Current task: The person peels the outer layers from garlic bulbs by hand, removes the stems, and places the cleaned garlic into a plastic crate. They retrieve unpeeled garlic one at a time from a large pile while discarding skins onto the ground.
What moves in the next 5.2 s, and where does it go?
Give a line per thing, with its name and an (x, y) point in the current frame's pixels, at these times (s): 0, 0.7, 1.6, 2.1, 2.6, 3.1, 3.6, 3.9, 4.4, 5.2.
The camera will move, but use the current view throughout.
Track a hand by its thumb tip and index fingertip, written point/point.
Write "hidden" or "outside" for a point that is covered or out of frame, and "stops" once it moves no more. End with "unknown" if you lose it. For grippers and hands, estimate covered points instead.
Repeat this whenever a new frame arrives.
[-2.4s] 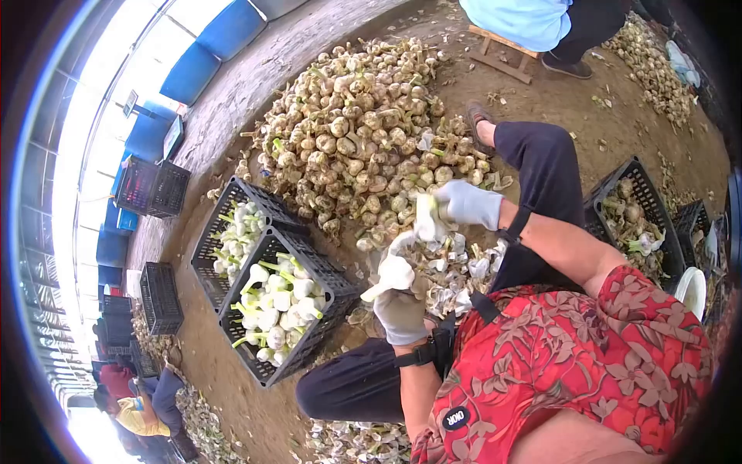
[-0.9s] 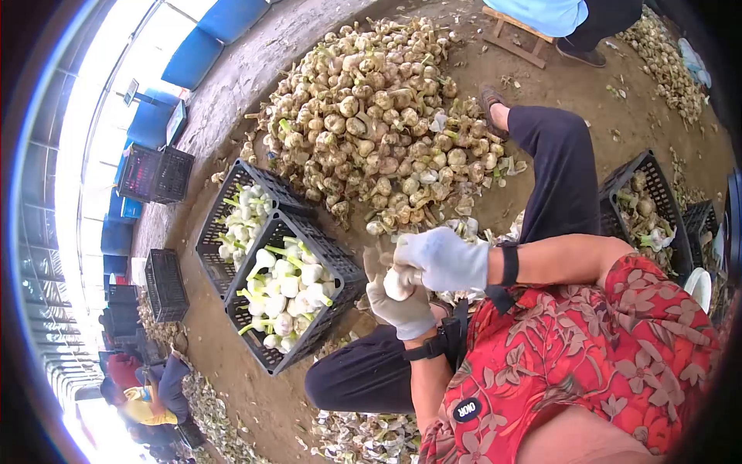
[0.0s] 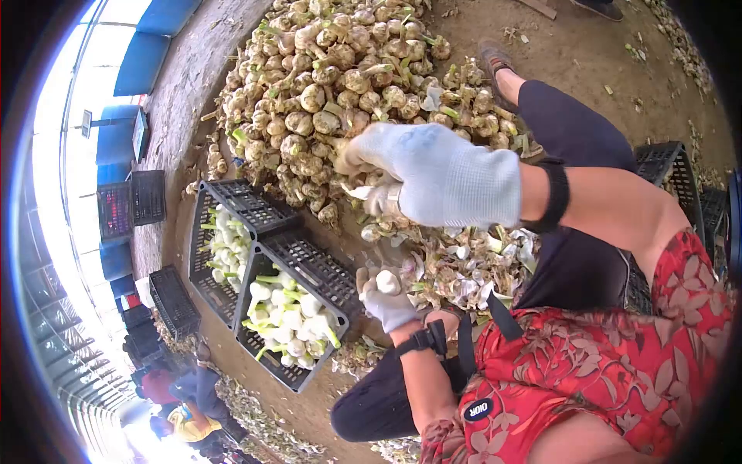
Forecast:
white garlic bulb: (388, 282) (385, 269) (451, 363) (448, 353) (444, 345) (442, 344) (457, 355) (463, 374) (458, 371) (466, 377)
garlic bulb with stem: hidden (361, 258) (413, 346) (410, 334) (421, 321) (395, 322) (424, 321) (444, 348) (426, 347) (461, 348)
left hand: (373, 278)/(362, 268) (357, 256)/(364, 250) (427, 365)/(397, 318) (437, 331)/(382, 329) (383, 334)/(420, 303) (396, 343)/(390, 309) (412, 351)/(429, 310) (429, 372)/(445, 326) (419, 370)/(431, 323) (463, 373)/(462, 325)
right hand: (374, 191)/(364, 169) (410, 235)/(406, 212) (413, 339)/(412, 329) (425, 321)/(409, 300) (434, 306)/(426, 284) (419, 323)/(418, 307) (440, 274)/(433, 264) (492, 265)/(454, 252) (454, 338)/(453, 326) (429, 331)/(420, 324)

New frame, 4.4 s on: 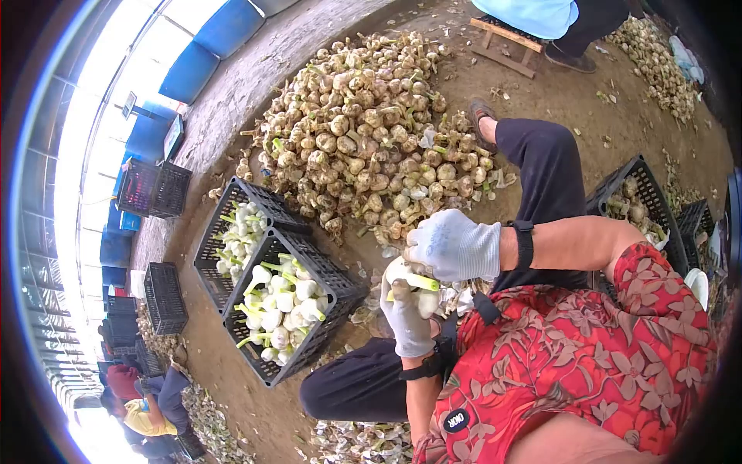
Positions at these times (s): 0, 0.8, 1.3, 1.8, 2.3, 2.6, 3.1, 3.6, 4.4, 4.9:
white garlic bulb: (427, 303) (435, 315) (431, 299) (410, 290) (404, 266) hidden hidden hidden hidden hidden
garlic bulb with stem: (400, 274) (430, 282) (414, 267) (385, 245) (394, 252) hidden hidden hidden hidden hidden
garlic bulb with green stem: hidden hidden hidden hidden hidden hidden hidden (377, 254) (377, 282) (377, 282)
left hand: (392, 283)/(406, 262) (429, 293)/(432, 270) (391, 269)/(406, 256) (358, 280)/(392, 251) (360, 275)/(390, 243) (245, 246)/(266, 224) (391, 239)/(373, 233) (367, 261)/(365, 250) (404, 286)/(362, 271) (395, 293)/(361, 269)
right hand: (423, 268)/(423, 257) (403, 267)/(396, 259) (423, 288)/(390, 255) (403, 258)/(357, 235) (380, 182)/(356, 163) (387, 155)/(365, 137) (386, 136)/(370, 120) (388, 241)/(386, 227) (379, 267)/(381, 269) (383, 264)/(381, 266)

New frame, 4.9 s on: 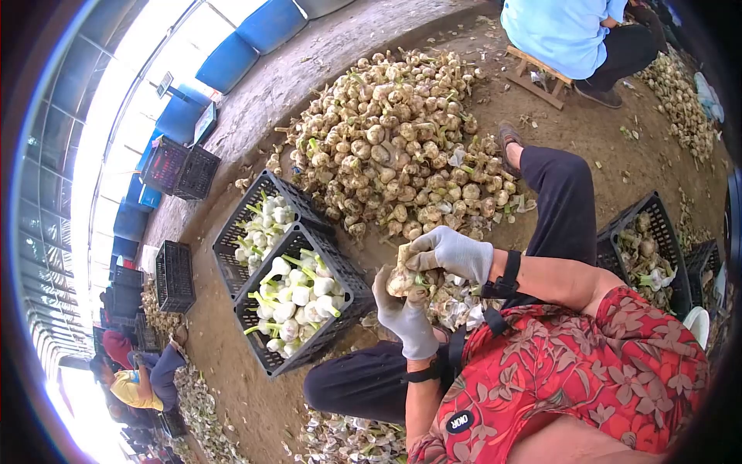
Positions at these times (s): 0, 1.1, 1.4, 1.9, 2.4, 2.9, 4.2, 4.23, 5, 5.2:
garlic bulb with green stem: (401, 281) (402, 285) (400, 286) (386, 286) (403, 256) (424, 259) (414, 271) (413, 271) (423, 270) (416, 251)
left hand: (418, 290)/(387, 267) (399, 293)/(385, 263) (403, 291)/(369, 282) (394, 287)/(355, 289) (405, 257)/(402, 244) (418, 268)/(419, 249) (404, 280)/(410, 257) (405, 279)/(409, 257) (407, 280)/(405, 254) (405, 276)/(401, 252)
right hand: (408, 265)/(406, 267) (404, 265)/(400, 271) (407, 268)/(396, 270) (402, 266)/(392, 271) (416, 240)/(413, 236) (443, 236)/(441, 230) (435, 263)/(427, 254) (435, 265)/(427, 256) (430, 251)/(426, 246) (429, 256)/(425, 249)

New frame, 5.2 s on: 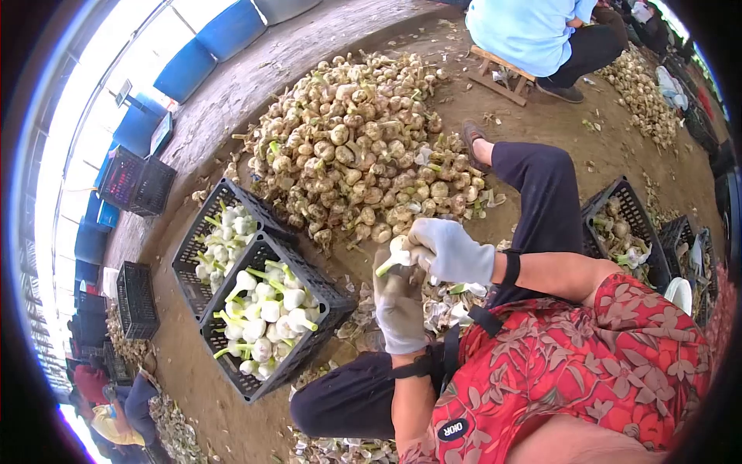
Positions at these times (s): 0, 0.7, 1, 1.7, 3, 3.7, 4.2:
garlic bulb with green stem: (401, 249) (377, 290) (364, 295) hidden hidden (414, 291) (414, 289)
left hand: (392, 277)/(383, 253) (357, 287)/(362, 276) (344, 291)/(346, 283) (409, 239)/(415, 233) (427, 253)/(435, 240) (362, 272)/(395, 259) (371, 270)/(391, 249)
right hand: (416, 253)/(410, 246) (429, 272)/(417, 252) (418, 254)/(422, 243) (401, 250)/(405, 241) (422, 248)/(412, 238) (415, 251)/(409, 243) (400, 251)/(402, 256)

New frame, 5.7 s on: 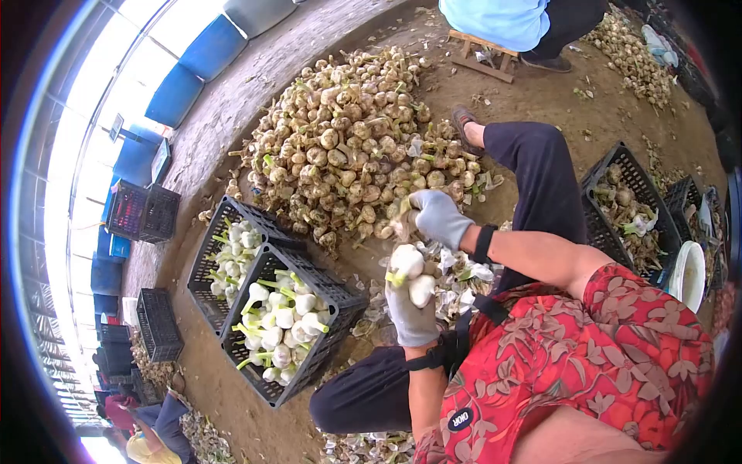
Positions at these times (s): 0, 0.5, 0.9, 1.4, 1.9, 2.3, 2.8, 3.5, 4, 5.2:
garlic bulb with green stem: (421, 290) (419, 294) (421, 302) (423, 299) (410, 289) (402, 292) (408, 288) (408, 276) hidden (418, 279)
brownish garlic bulb: (406, 261) (411, 266) (426, 277) (429, 272) (423, 263) (416, 254) (429, 257) hidden hidden hidden
left hand: (395, 268)/(407, 252) (401, 271)/(400, 257) (411, 279)/(409, 263) (423, 278)/(402, 254) (428, 267)/(380, 252) (410, 272)/(401, 265) (413, 270)/(408, 264) (389, 260)/(388, 253) (408, 236)/(415, 235) (422, 257)/(393, 249)
right hand: (410, 217)/(411, 212) (420, 271)/(407, 249) (422, 259)/(421, 260) (431, 262)/(427, 252) (427, 271)/(406, 250) (426, 269)/(405, 246) (429, 263)/(418, 249) (614, 139)/(614, 124) (410, 150)/(405, 151) (401, 245)/(400, 245)

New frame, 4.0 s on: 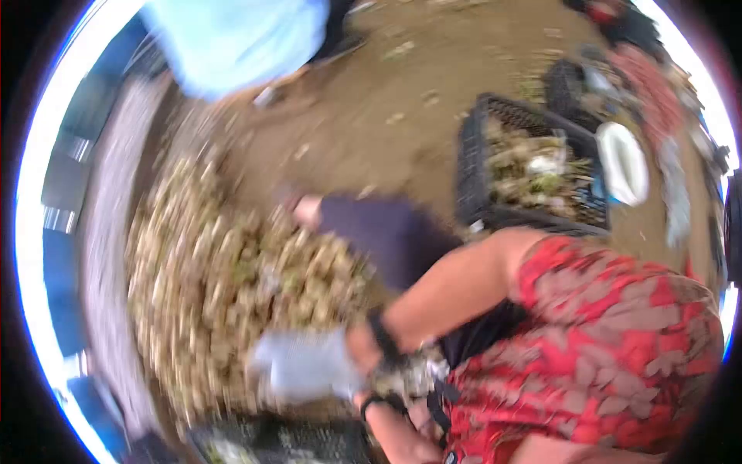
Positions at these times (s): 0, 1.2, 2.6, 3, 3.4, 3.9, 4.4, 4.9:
garlic bulb with green stem: hidden (383, 436) (399, 438) (394, 433) (394, 421) (418, 433) (400, 432) (392, 433)
garlic bulb with stem: hidden (359, 432) (366, 435) (359, 430) (363, 426) (392, 420) (374, 424) (362, 431)
left hand: (335, 358)/(339, 348) (371, 429)/(343, 429) (373, 451)/(359, 426) (355, 454)/(352, 427) (357, 439)/(352, 416) (388, 434)/(391, 412) (357, 440)/(361, 419) (350, 447)/(351, 428)
right hand: (274, 376)/(271, 369) (347, 435)/(344, 424) (360, 422)/(347, 417) (361, 414)/(354, 407) (381, 423)/(370, 424) (343, 398)/(342, 400) (365, 425)/(358, 416) (318, 400)/(324, 399)

